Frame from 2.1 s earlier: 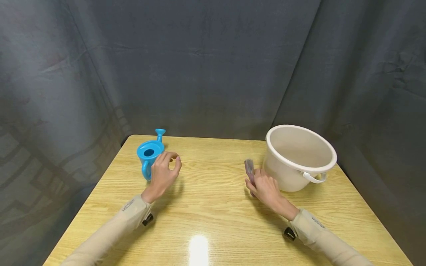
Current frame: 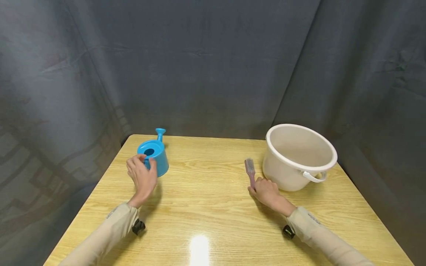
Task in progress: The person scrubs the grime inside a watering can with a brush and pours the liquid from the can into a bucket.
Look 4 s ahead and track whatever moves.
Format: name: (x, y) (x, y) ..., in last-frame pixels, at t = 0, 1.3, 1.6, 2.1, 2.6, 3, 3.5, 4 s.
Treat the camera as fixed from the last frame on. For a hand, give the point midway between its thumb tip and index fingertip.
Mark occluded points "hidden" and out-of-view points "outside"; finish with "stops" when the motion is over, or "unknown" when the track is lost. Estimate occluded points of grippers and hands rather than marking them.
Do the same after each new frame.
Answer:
right hand: (257, 191) (259, 192) (260, 190) (261, 189) (261, 187) (261, 186) (263, 181) (262, 182)

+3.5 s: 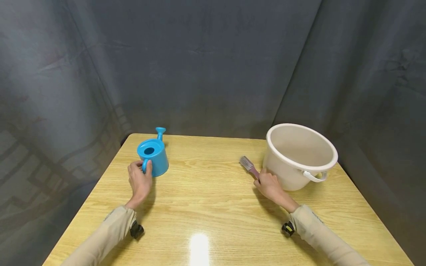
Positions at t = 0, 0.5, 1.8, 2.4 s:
blue watering can: (153, 156) (153, 155) (164, 152) (169, 151)
left hand: (145, 163) (144, 161) (154, 156) (161, 156)
right hand: (263, 181) (263, 181) (261, 175) (258, 171)

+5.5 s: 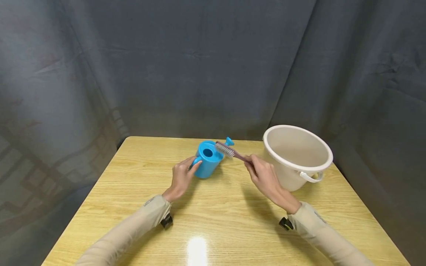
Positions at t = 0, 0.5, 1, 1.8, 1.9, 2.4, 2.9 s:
left hand: (203, 161) (203, 162) (205, 165) (208, 167) (208, 167) stops
right hand: (247, 162) (243, 164) (240, 162) (240, 157) (240, 156) (244, 156) (244, 157)

